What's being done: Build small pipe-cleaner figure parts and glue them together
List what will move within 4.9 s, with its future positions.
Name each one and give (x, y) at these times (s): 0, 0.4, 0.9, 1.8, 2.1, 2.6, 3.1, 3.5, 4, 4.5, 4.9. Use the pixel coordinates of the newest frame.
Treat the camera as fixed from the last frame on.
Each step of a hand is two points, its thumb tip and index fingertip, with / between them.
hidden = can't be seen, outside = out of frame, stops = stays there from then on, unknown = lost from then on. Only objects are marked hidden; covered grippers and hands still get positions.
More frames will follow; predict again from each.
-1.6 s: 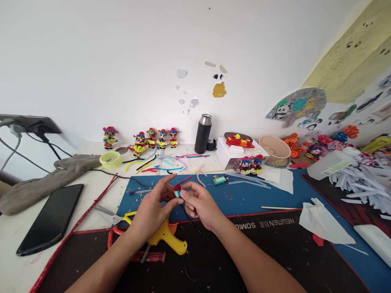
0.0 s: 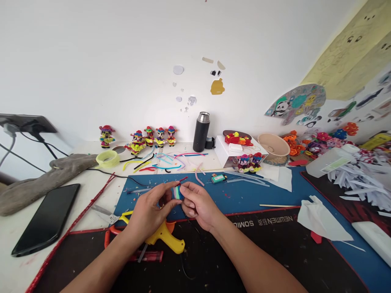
left hand: (177, 197)/(179, 184) (177, 197)/(179, 183) (180, 199)/(176, 176) (178, 189)/(174, 187) (179, 192)/(174, 188) (180, 192)/(174, 189) (176, 190)/(172, 186) (178, 192)/(174, 189) (180, 193)/(174, 188) (184, 194)/(174, 200) (181, 191)/(177, 192)

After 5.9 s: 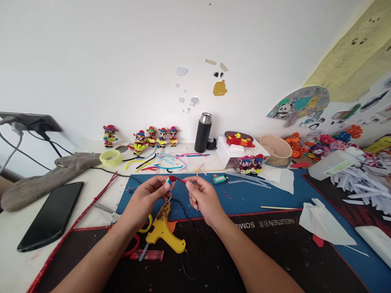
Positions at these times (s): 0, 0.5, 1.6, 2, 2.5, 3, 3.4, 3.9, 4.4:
small pink and blue pipe-cleaner figure part with red coiled top: (171, 181) (177, 189) (177, 193) (177, 195) (177, 193) (174, 193) (179, 195) (177, 187) (178, 188)
left hand: (174, 184)/(171, 185) (178, 189)/(178, 191) (179, 189)/(178, 194) (180, 191)/(179, 195) (179, 189)/(177, 193) (175, 189)/(173, 193) (178, 193)/(178, 196) (176, 186)/(175, 187) (179, 189)/(176, 190)
right hand: (186, 180)/(184, 182) (187, 179)/(183, 185) (179, 187)/(180, 189) (179, 190)/(180, 191) (181, 185)/(181, 190) (185, 182)/(184, 188) (182, 185)/(182, 190) (179, 187)/(181, 186) (179, 189)/(179, 187)

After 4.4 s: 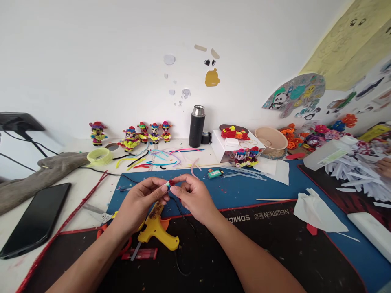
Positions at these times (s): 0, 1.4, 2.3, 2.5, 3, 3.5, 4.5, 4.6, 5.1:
small pink and blue pipe-cleaner figure part with red coiled top: (169, 185) (167, 185) (158, 179) (161, 183) (164, 185) stops
left hand: (170, 186)/(168, 187) (172, 190)/(166, 185) (159, 187)/(160, 168) (162, 193)/(164, 172) (166, 194)/(168, 178) (166, 191)/(168, 178) (163, 190)/(166, 179) (164, 190)/(167, 180) (164, 189)/(167, 176)
right hand: (170, 186)/(171, 184) (167, 185)/(170, 184) (158, 177)/(165, 180) (161, 182)/(167, 183) (165, 183)/(169, 184) stops

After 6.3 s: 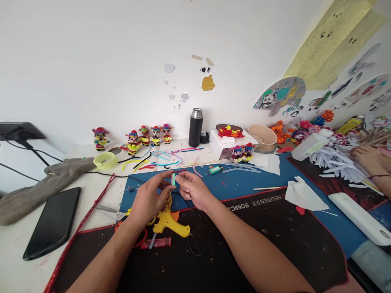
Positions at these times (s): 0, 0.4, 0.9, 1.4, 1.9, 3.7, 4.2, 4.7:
right hand: (175, 176)/(178, 179) (173, 178)/(176, 178) (170, 183)/(171, 178) (171, 181)/(170, 178) (177, 173)/(177, 175) stops

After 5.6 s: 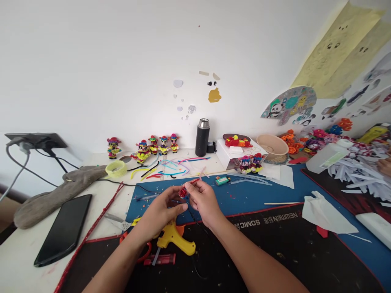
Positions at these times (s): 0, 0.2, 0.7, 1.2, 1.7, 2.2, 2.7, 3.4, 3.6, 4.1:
small pink and blue pipe-cleaner figure part with red coiled top: (183, 192) (181, 193) (177, 188) (176, 185) (173, 183) (171, 183) (171, 183) (171, 185) (172, 186) (175, 190)
left hand: (190, 204)/(188, 190) (190, 201)/(186, 192) (184, 190)/(180, 193) (182, 188)/(180, 191) (178, 186)/(177, 189) (176, 184)/(175, 188) (176, 185)/(175, 188) (177, 186)/(171, 184) (177, 189)/(172, 186) (178, 193)/(175, 190)
right hand: (185, 181)/(186, 188) (185, 181)/(187, 189) (185, 182)/(186, 187) (185, 183)/(185, 189) (182, 187)/(181, 188) (182, 188)/(181, 192) (183, 188)/(181, 187) (180, 191)/(179, 190) (179, 192)/(178, 193) (179, 193)/(179, 196)

